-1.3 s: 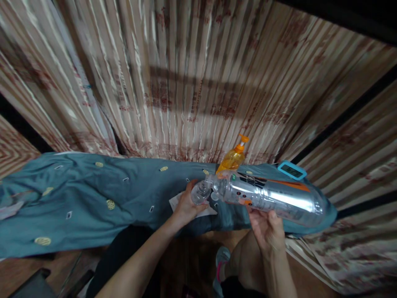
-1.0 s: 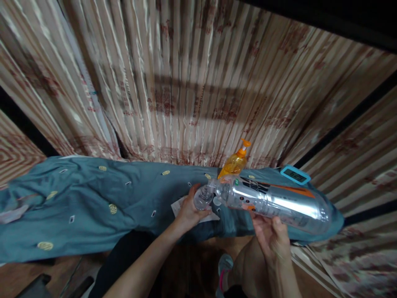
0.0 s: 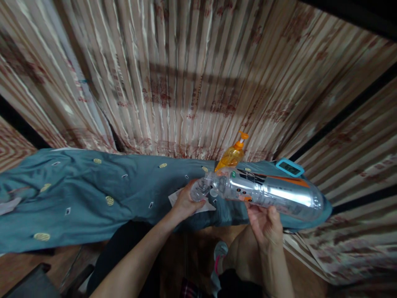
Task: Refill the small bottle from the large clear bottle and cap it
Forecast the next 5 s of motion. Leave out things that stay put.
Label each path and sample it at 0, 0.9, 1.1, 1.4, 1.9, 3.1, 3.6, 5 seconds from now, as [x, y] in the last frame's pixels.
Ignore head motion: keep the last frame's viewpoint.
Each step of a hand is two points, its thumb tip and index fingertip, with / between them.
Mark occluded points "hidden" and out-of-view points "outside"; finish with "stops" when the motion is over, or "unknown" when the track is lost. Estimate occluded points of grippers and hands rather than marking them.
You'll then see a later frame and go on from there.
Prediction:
right hand: [270, 204]/[264, 197] [272, 205]/[265, 194] [272, 206]/[265, 194] [271, 205]/[264, 197] [270, 205]/[265, 190] [267, 204]/[261, 197] [265, 204]/[260, 193] [260, 204]/[259, 192]

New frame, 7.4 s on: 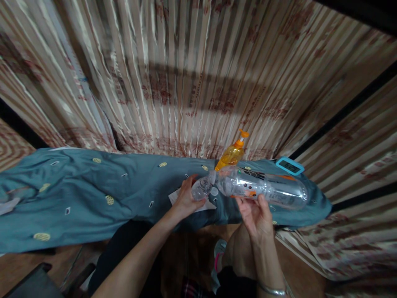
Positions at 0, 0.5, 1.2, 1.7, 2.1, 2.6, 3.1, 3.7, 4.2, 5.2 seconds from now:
large clear bottle with silver and orange label: [261, 185] [264, 186] [268, 189] [270, 189] stops
right hand: [259, 193]/[255, 187] [257, 195]/[256, 189] [256, 198]/[257, 192] [256, 198]/[258, 194] [256, 198]/[258, 193] [256, 197]/[258, 192] [254, 199]/[258, 198] [252, 199]/[258, 189] [252, 200]/[258, 188] [254, 199]/[260, 184]

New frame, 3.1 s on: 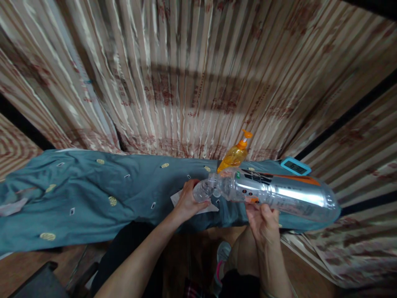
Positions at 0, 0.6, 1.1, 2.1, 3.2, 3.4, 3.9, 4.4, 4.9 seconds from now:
right hand: [258, 202]/[263, 200] [257, 202]/[262, 191] [256, 202]/[262, 190] [258, 202]/[264, 186] [257, 202]/[263, 187] stops

